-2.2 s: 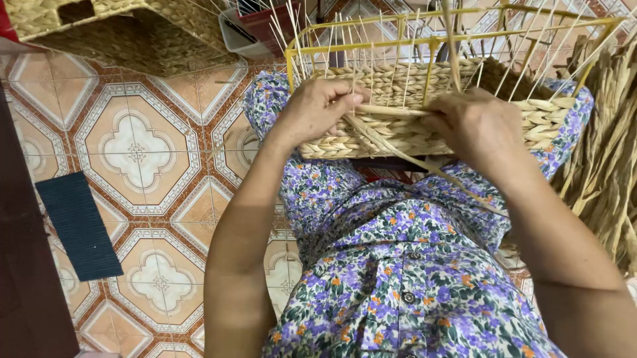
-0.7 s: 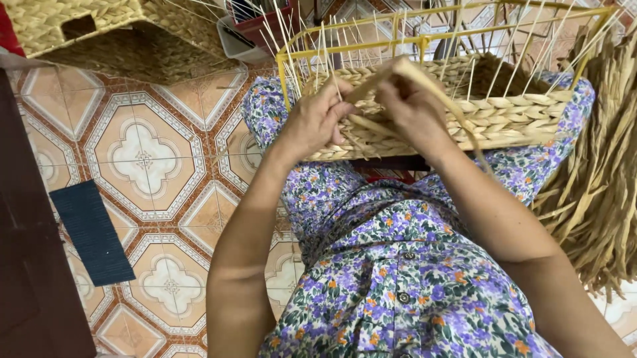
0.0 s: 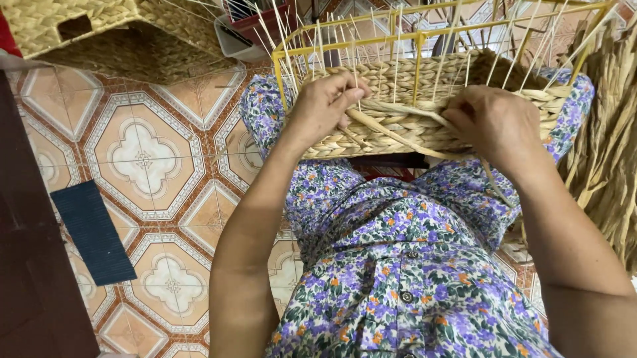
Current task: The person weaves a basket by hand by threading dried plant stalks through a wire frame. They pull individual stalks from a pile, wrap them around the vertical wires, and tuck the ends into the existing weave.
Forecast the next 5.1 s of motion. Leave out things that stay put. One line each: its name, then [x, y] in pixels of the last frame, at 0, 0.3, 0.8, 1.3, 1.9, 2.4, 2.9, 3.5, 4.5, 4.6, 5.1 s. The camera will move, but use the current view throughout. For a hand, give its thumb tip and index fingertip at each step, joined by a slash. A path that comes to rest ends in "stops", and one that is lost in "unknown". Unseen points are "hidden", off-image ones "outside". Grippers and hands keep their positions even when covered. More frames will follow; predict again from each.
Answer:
half-woven basket on yellow wire frame: [426, 92] [421, 92] [423, 90] [422, 96] [419, 94] [404, 97] [401, 92] [397, 91] [410, 89] stops
dried plant stalk: [403, 141] [393, 138] [423, 148] [399, 48] [411, 126] [435, 127] stops
dried plant stalk: [418, 112] [394, 113] [384, 116] [373, 120] [429, 161] [417, 157] [427, 159] stops
dried plant stalk: hidden hidden hidden hidden hidden hidden hidden hidden hidden [529, 135] [436, 149]
left hand: [360, 93]/[363, 96] [351, 98]/[345, 81] [362, 107]/[368, 100] [358, 95]/[360, 97] [370, 100]/[379, 101] [361, 93]/[368, 78] [318, 96]/[319, 87] [315, 101]/[317, 94] [355, 126]/[352, 98] [386, 147]/[385, 109] [354, 146]/[354, 138]
right hand: [451, 111]/[457, 110] [424, 125]/[431, 118] [406, 156]/[394, 143] [400, 82]/[395, 92] [427, 131]/[434, 121] [536, 127]/[535, 122] outside outside outside [624, 155]/[625, 144] [475, 154]/[475, 151]

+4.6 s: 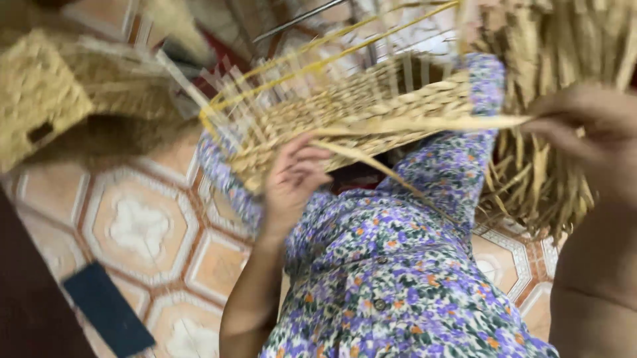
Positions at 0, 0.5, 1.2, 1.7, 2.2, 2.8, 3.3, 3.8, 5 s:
dried plant stalk: [378, 166] [378, 166] [334, 149] [323, 145] [313, 143] [328, 93] hidden hidden hidden
dried plant stalk: [448, 123] [372, 157] [424, 125] [418, 117] [414, 117] [426, 119] [390, 82] [351, 118] [331, 66]
left hand: [320, 170]/[309, 136] [299, 174]/[296, 166] [292, 143]/[287, 133] [302, 143]/[295, 140] [295, 123]/[291, 122] [304, 127]/[303, 125] [314, 121]/[319, 126] [279, 117]/[281, 110] [333, 136]/[324, 136]
right hand: [530, 122]/[530, 111] [409, 153]/[409, 149] [331, 139]/[333, 130] [313, 136]/[318, 126] [310, 143]/[318, 130] [321, 123]/[315, 120] [327, 130]/[321, 125] [362, 122]/[370, 108] [321, 116]/[331, 104]

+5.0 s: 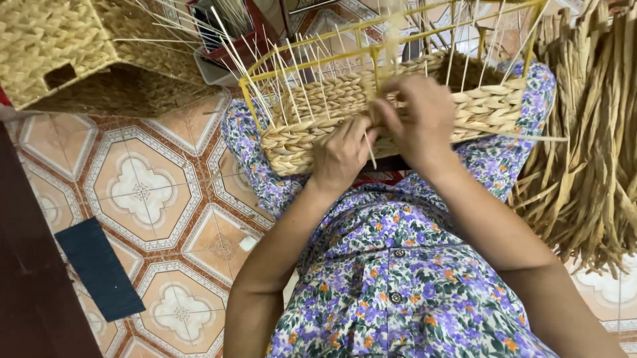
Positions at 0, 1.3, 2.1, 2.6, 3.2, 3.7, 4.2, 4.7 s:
half-woven basket on yellow wire frame: [388, 97] [384, 91] [381, 87] [377, 95] [375, 90] [375, 92] [375, 92] [373, 86]
dried plant stalk: [392, 50] [318, 8] [322, 10] [380, 64] [451, 106] [461, 107] [508, 145] [440, 151]
left hand: [377, 125]/[367, 123] [375, 101]/[372, 107] [369, 106]/[368, 105] [366, 108]/[362, 107] [335, 109]/[338, 104] [376, 127]/[387, 100] [377, 109]/[380, 102] [393, 99]/[399, 89]
right hand: [371, 102]/[385, 91] [389, 80]/[390, 85] [398, 76]/[394, 85] [427, 86]/[419, 83] [505, 100]/[512, 98] [438, 151]/[429, 153] [397, 91]/[390, 76] [439, 96]/[442, 75]

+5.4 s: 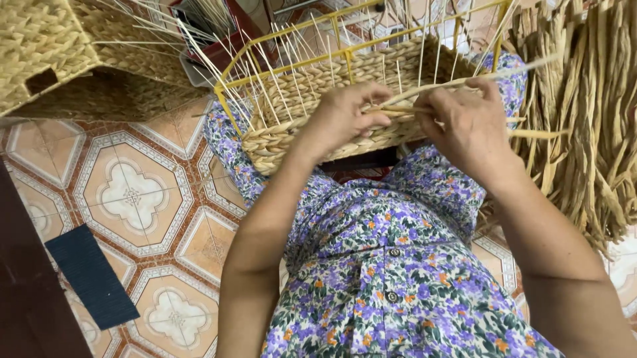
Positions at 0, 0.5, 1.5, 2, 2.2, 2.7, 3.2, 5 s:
dried plant stalk: [503, 131] [474, 64] [437, 92] [415, 103] [410, 115] [448, 143] [453, 157] [453, 157]
left hand: [390, 114]/[390, 103] [372, 104]/[378, 98] [379, 107]/[380, 89] [393, 104]/[392, 100] [391, 99]/[391, 97] [399, 96]/[408, 92] [242, 134]/[242, 120] [251, 123]/[249, 110]
right hand: [417, 114]/[425, 110] [399, 93]/[397, 74] [427, 112]/[422, 105] [416, 94]/[409, 75] [409, 102]/[411, 97] [455, 101]/[471, 95] [484, 107]/[488, 96] unknown

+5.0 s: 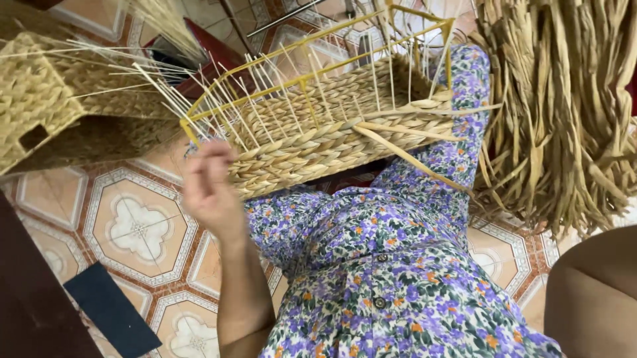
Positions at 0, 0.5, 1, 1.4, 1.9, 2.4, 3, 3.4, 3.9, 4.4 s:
dried plant stalk: [413, 161] [413, 161] [413, 161] [413, 161] [409, 166] [400, 169] [384, 132] [379, 85] [382, 83] hidden
dried plant stalk: hidden [399, 128] [469, 157] [501, 150] [496, 127] [496, 127] [497, 126] [506, 146] [503, 166] [526, 220]
left hand: [216, 160]/[212, 148] [293, 145]/[291, 134] [337, 162]/[339, 155] [354, 150]/[353, 136] [358, 122]/[352, 117] [355, 138]/[355, 136] [357, 115]/[357, 108] [362, 113]/[356, 114] [360, 121]/[360, 115] [369, 110]/[368, 111]

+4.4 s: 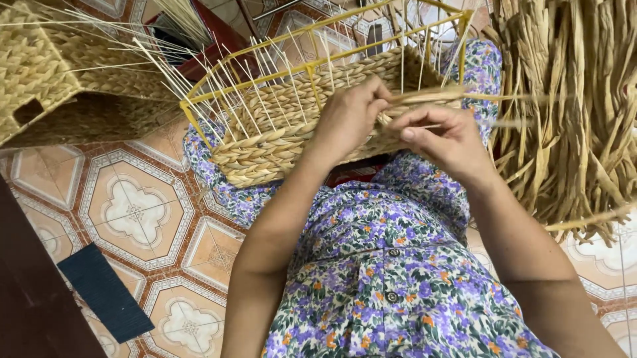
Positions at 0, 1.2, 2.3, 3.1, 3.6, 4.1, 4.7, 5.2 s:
dried plant stalk: [538, 224] [472, 72] [452, 100] [518, 111] [513, 133] [456, 166] [435, 131] [561, 78]
left hand: [384, 100]/[382, 101] [391, 104]/[385, 98] [388, 96]/[394, 90] [427, 113]/[425, 113] [407, 103]/[403, 98] [415, 101]/[417, 99] [410, 103]/[411, 81] [432, 97]/[423, 94]
right hand: [411, 124]/[409, 120] [418, 110]/[417, 107] [461, 110]/[476, 104] [440, 113]/[440, 107] [425, 90]/[424, 64] [454, 107]/[458, 87] [450, 132]/[462, 127] [459, 99]/[467, 93]

